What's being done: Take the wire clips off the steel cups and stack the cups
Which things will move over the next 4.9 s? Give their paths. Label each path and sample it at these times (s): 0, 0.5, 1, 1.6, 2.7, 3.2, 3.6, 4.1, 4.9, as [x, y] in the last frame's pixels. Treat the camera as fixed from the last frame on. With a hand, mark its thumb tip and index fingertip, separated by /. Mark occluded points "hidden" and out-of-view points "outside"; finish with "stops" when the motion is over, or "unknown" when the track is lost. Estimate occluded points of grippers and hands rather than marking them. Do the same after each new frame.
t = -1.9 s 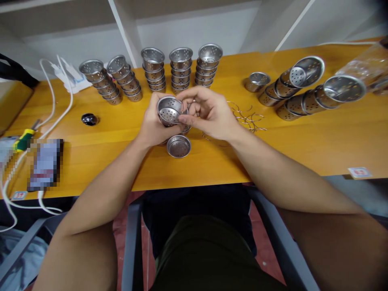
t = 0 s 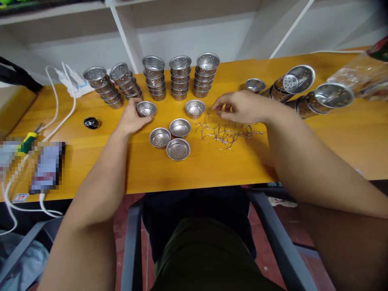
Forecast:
thin wire clip: hidden [206, 127] [208, 122] [208, 121] [189, 111] [186, 116] [199, 106] [197, 108] [196, 110]
left hand: [156, 116]/[143, 102] [167, 113]/[162, 100] [169, 120]/[169, 112] [174, 135]/[176, 121] [173, 116]/[180, 111] [178, 119]/[182, 112] [180, 137]/[180, 120] [181, 137]/[180, 122] [196, 141]/[191, 109]
right hand: [218, 116]/[211, 113] [209, 127]/[208, 128] [212, 124]/[214, 124] [214, 120]/[211, 121] [194, 118]/[196, 115] [191, 118]/[191, 119] [196, 110]/[197, 110] [194, 113]/[193, 110] [189, 108]/[189, 108]

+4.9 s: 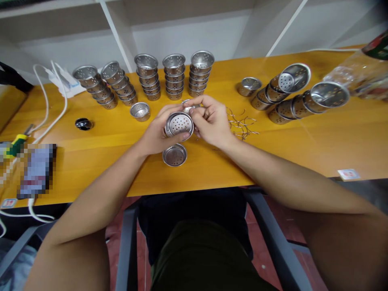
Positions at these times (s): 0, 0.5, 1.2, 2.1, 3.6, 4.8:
perforated steel cup: [179, 126] [174, 117] [177, 122] [175, 123] [170, 118] [173, 121]
thin wire clip: [190, 111] [192, 103] [186, 113] [183, 122] [177, 114] [175, 120]
left hand: [190, 143]/[185, 110] [186, 134]/[172, 107] [190, 140]/[177, 112] [188, 137]/[180, 113] [183, 134]/[171, 106] [183, 138]/[176, 110]
right hand: [182, 110]/[183, 109] [190, 104]/[187, 101] [183, 115]/[180, 114] [183, 128]/[183, 125] [185, 126]/[178, 117] [183, 133]/[183, 130]

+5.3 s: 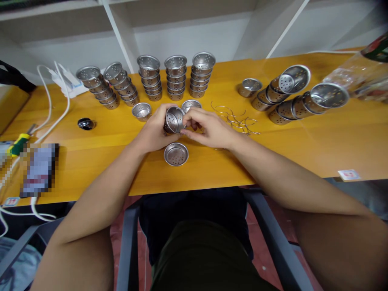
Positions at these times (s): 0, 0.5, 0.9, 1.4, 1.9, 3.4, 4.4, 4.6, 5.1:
perforated steel cup: [175, 120] [175, 119] [159, 108] [161, 106] [158, 108] hidden [159, 107] stops
perforated steel cup: [191, 106] [191, 106] [191, 106] [191, 106] [190, 109] [171, 111] [179, 120] [178, 119] [183, 122]
thin wire clip: hidden hidden hidden hidden hidden [210, 125] [200, 104] [197, 114] [193, 105]
left hand: [183, 136]/[177, 110] [184, 137]/[179, 107] [167, 121]/[157, 97] [165, 115]/[168, 102] [162, 116]/[161, 115] [179, 126]/[168, 97] [185, 144]/[178, 111] [184, 143]/[178, 110] [185, 147]/[182, 110]
right hand: [181, 133]/[185, 129] [181, 130]/[184, 126] [187, 119]/[177, 106] [191, 109]/[189, 103] [196, 116]/[191, 115] [216, 128]/[215, 130] [199, 103]/[200, 103] [191, 116]/[196, 111] [191, 111]/[193, 110]

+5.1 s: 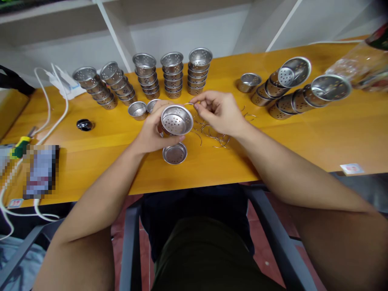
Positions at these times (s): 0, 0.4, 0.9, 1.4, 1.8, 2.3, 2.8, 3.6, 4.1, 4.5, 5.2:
thin wire clip: [190, 103] [190, 110] [190, 109] [192, 100] [190, 111] [190, 112] [189, 117] [186, 125] [184, 123] [185, 124] [185, 112]
left hand: [183, 146]/[179, 109] [180, 140]/[175, 105] [181, 137]/[177, 105] [184, 138]/[176, 106] [186, 148]/[180, 113] [189, 145]/[180, 115] [195, 152]/[185, 110] [186, 148]/[177, 103] [187, 137]/[179, 103] [190, 139]/[183, 107] [187, 131]/[176, 102]
right hand: [188, 110]/[191, 109] [182, 115]/[187, 111] [184, 112]/[186, 110] [188, 103]/[190, 104] [182, 114]/[187, 115] [183, 115]/[186, 114] [184, 118]/[186, 117] [186, 137]/[188, 130] [181, 135]/[187, 126] [184, 138]/[190, 128] [188, 120]/[186, 117]

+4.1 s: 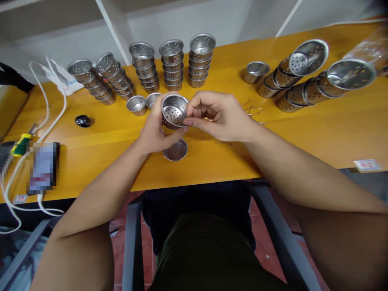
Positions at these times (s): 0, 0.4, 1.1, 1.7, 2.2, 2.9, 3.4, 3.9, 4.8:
perforated steel cup: hidden [179, 116] [167, 110] [164, 108] [189, 92] [174, 95] stops
perforated steel cup: [145, 130] [145, 130] [145, 130] [145, 130] [145, 130] [160, 116] [165, 110] [166, 108] [173, 115]
thin wire clip: [183, 116] [184, 117] [184, 105] [177, 113] hidden hidden hidden hidden hidden
thin wire clip: hidden hidden hidden hidden hidden hidden [205, 118] [209, 106] [186, 99]
left hand: [187, 132]/[177, 95] [190, 134]/[182, 99] [186, 125]/[175, 95] [186, 127]/[174, 92] [164, 121]/[154, 104] [168, 134]/[163, 100] [176, 128]/[166, 98] [177, 129]/[164, 95] [185, 135]/[175, 104]
right hand: [180, 130]/[186, 120] [183, 132]/[189, 122] [187, 114]/[185, 110] [185, 125]/[175, 119] [191, 105]/[191, 100] [203, 97]/[195, 87] [211, 119]/[208, 124] [215, 113]/[212, 111] [178, 108]/[177, 101]

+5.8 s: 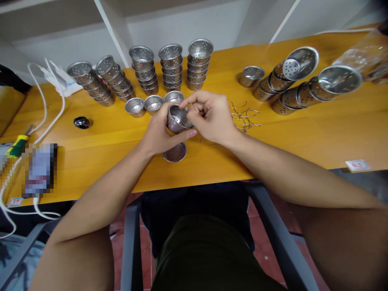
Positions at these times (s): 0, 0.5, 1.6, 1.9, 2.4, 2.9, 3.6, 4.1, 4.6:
perforated steel cup: [179, 118] [174, 117] [169, 110] [169, 111] [124, 89] [109, 109] [116, 116] stops
perforated steel cup: [174, 151] [174, 151] [174, 151] [174, 151] [174, 151] [174, 151] [174, 151] [180, 134] [175, 115]
thin wire clip: hidden hidden hidden hidden hidden hidden [206, 119] [200, 104] [192, 101]
left hand: [195, 138]/[183, 107] [191, 136]/[180, 106] [185, 131]/[172, 95] [184, 131]/[171, 98] [142, 105]/[119, 78] [123, 118]/[103, 100] [132, 111]/[108, 96] [179, 149]/[181, 126] [180, 136]/[172, 103]
right hand: [175, 112]/[180, 112] [177, 120]/[189, 116] [185, 123]/[179, 117] [186, 125]/[175, 119] [188, 113]/[183, 96] [200, 115]/[197, 112] [209, 122]/[208, 123] [195, 98]/[195, 97] [193, 98]/[184, 98]

